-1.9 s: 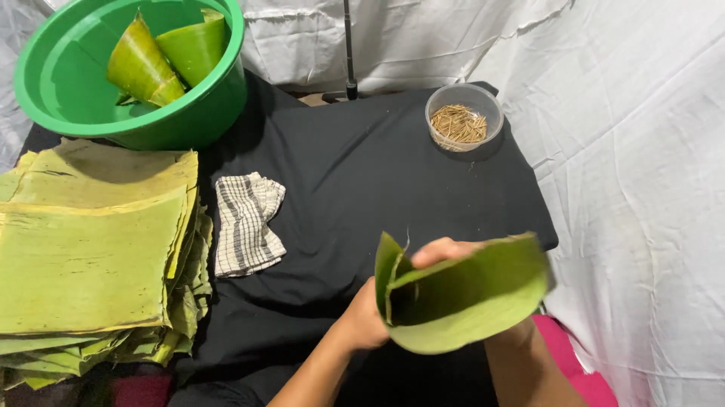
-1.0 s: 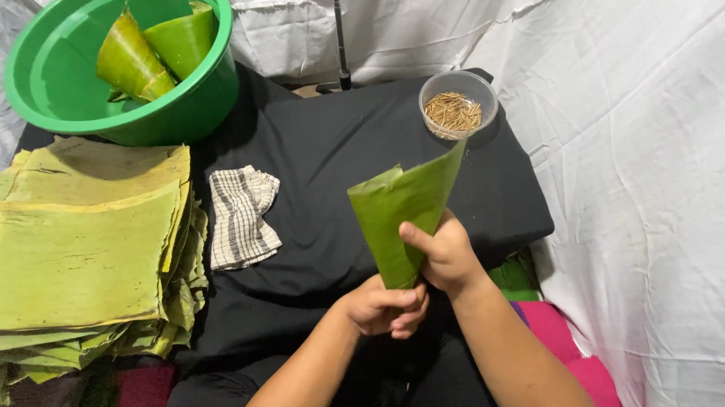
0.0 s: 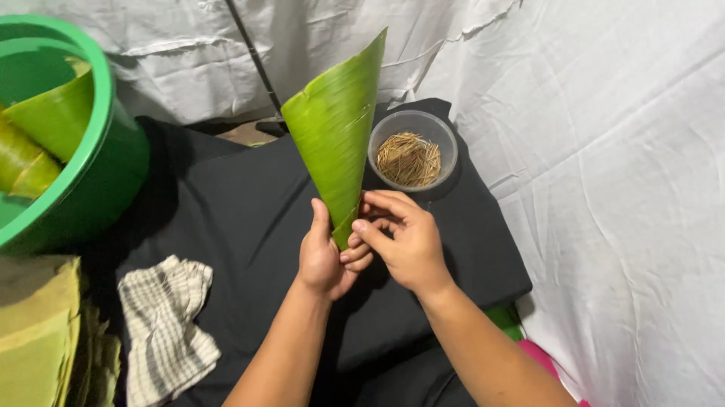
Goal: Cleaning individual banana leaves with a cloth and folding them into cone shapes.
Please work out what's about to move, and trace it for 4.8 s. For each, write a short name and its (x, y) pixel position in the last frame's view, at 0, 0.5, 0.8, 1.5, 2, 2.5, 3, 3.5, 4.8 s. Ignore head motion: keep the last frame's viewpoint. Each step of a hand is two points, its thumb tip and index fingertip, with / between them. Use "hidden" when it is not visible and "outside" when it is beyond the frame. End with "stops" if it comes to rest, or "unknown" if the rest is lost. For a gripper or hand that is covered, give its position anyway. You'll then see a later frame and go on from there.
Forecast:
green banana leaf cone: (336, 136) (340, 124) (330, 116) (331, 130) (326, 128) (322, 131) (331, 129) (310, 142) (342, 200)
small wooden pin: hidden hidden hidden hidden hidden hidden (416, 141) (347, 258) hidden
left hand: (308, 197)/(364, 208) (312, 178)/(365, 187) (359, 195)/(363, 179) (336, 197)/(362, 179) (332, 198)/(356, 179) (320, 199)/(355, 181) (326, 195)/(361, 179) (312, 240)/(357, 212) (337, 313)/(373, 271)
right hand: (350, 228)/(360, 197) (428, 161)/(432, 160) (428, 153)/(436, 156) (425, 144)/(421, 149) (425, 149)/(431, 154) (423, 136)/(418, 145) (423, 138)/(416, 136) (364, 265)/(353, 254) (362, 336)/(353, 328)

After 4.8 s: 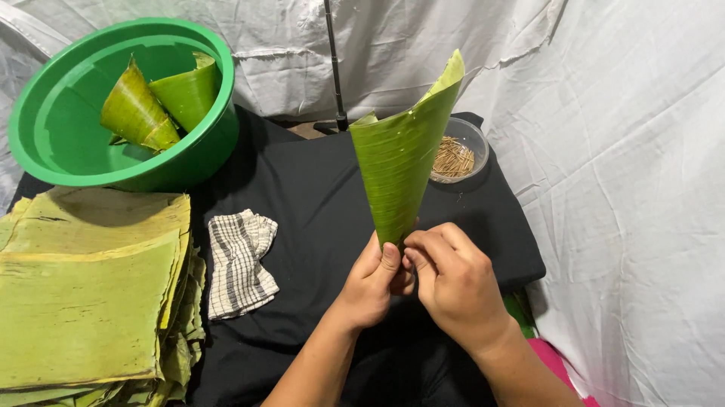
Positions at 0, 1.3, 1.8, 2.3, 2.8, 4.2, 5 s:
green banana leaf cone: (400, 161) (413, 175) (407, 175) (402, 178) (401, 177) (64, 63) (144, 76)
left hand: (390, 242)/(415, 222) (383, 248)/(414, 247) (379, 247)/(414, 241) (376, 246)/(411, 236) (379, 244)/(412, 230) (106, 130)/(79, 102) (180, 124)/(150, 110)
right hand: (412, 253)/(406, 244) (406, 262)/(413, 266) (398, 265)/(403, 265) (398, 263)/(401, 267) (398, 255)/(398, 267) (126, 120)/(97, 38) (179, 114)/(148, 35)

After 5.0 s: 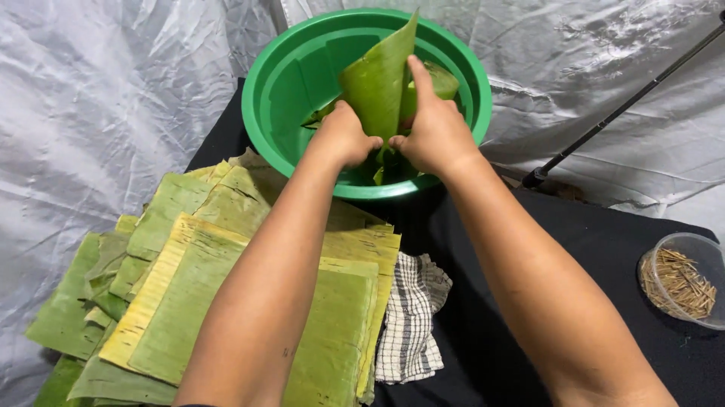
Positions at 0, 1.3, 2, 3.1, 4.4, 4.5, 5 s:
green banana leaf cone: (378, 90) (356, 114) stops
flat green banana leaf sheet: (266, 319) (266, 319) (273, 322) (574, 406) (562, 377) (560, 371) (584, 394)
white checkered cloth: (410, 317) (410, 317) (410, 317) (410, 317) (382, 315) (408, 313) (523, 349)
left hand: (376, 144)/(349, 118) (189, 287)/(164, 258) (202, 308)/(164, 289) (471, 390)/(464, 388) (461, 345)/(454, 345) (456, 349)/(451, 349) (481, 373)/(482, 356)
right hand: (400, 145)/(416, 55) (393, 276)/(399, 263) (343, 336)/(375, 294) (652, 394)/(660, 390) (386, 304)/(387, 268) (416, 302)/(417, 264) (487, 347)/(496, 335)

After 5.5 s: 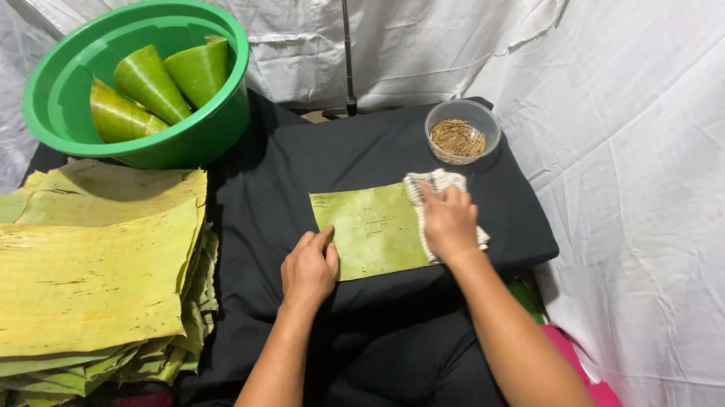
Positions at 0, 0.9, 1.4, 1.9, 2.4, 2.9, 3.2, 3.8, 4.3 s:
white checkered cloth: (442, 203) (359, 220) (447, 206) (345, 229) (446, 208) (346, 224) (383, 218) (362, 205) (416, 206)
right hand: (428, 206)/(422, 188) (351, 226)/(345, 213) (448, 200)/(442, 187) (335, 243)/(332, 216) (449, 207)/(439, 192) (351, 221)/(337, 210) (385, 214)/(371, 205) (380, 202)/(359, 188) (419, 204)/(407, 192)

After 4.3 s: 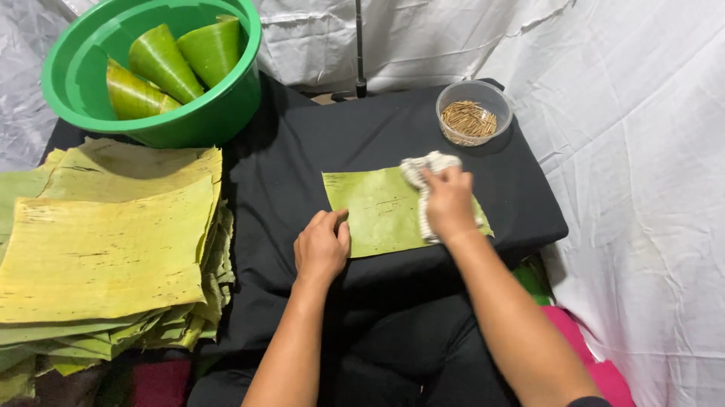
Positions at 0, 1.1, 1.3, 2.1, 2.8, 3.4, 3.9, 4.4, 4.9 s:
white checkered cloth: (431, 187) (411, 180) (411, 178) (413, 178) (338, 192) (428, 185) (340, 194) (419, 187) (352, 193)
left hand: (344, 226)/(344, 215) (455, 206)/(436, 173) (442, 204)/(431, 175) (415, 212)/(426, 169) (341, 210)/(346, 185) (427, 213)/(439, 174) (344, 215)/(350, 188) (417, 212)/(428, 180) (358, 212)/(360, 183)
right hand: (432, 187)/(420, 175) (451, 202)/(447, 176) stops

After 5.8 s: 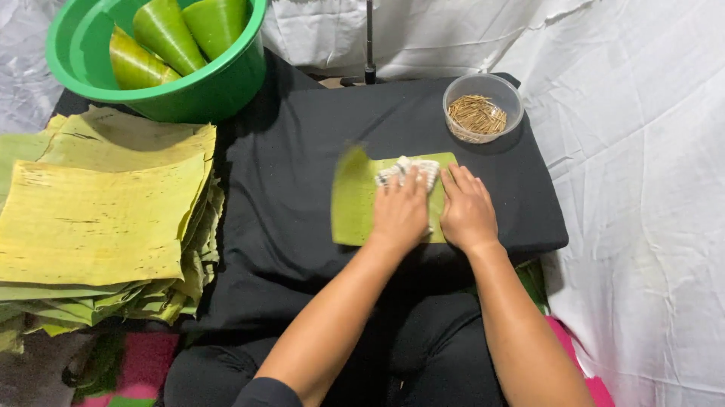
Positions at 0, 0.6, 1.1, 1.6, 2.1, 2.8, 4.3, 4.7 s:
white checkered cloth: (410, 181) (270, 189) (263, 202) (263, 202) (263, 202) (263, 202) (340, 187) (332, 166)
left hand: (417, 195)/(423, 174) (272, 205)/(277, 182) (333, 210)/(330, 212) (338, 213)/(344, 214) (301, 170)/(307, 167) (320, 192)/(312, 175) (347, 202)/(346, 176) (329, 177)/(324, 140)
right hand: (447, 194)/(444, 172) (445, 195)/(442, 175) (439, 213)/(440, 192) (386, 247)/(384, 227) (479, 206)/(491, 186) (440, 194)/(449, 168) (437, 210)/(436, 186) (437, 209)/(436, 187)

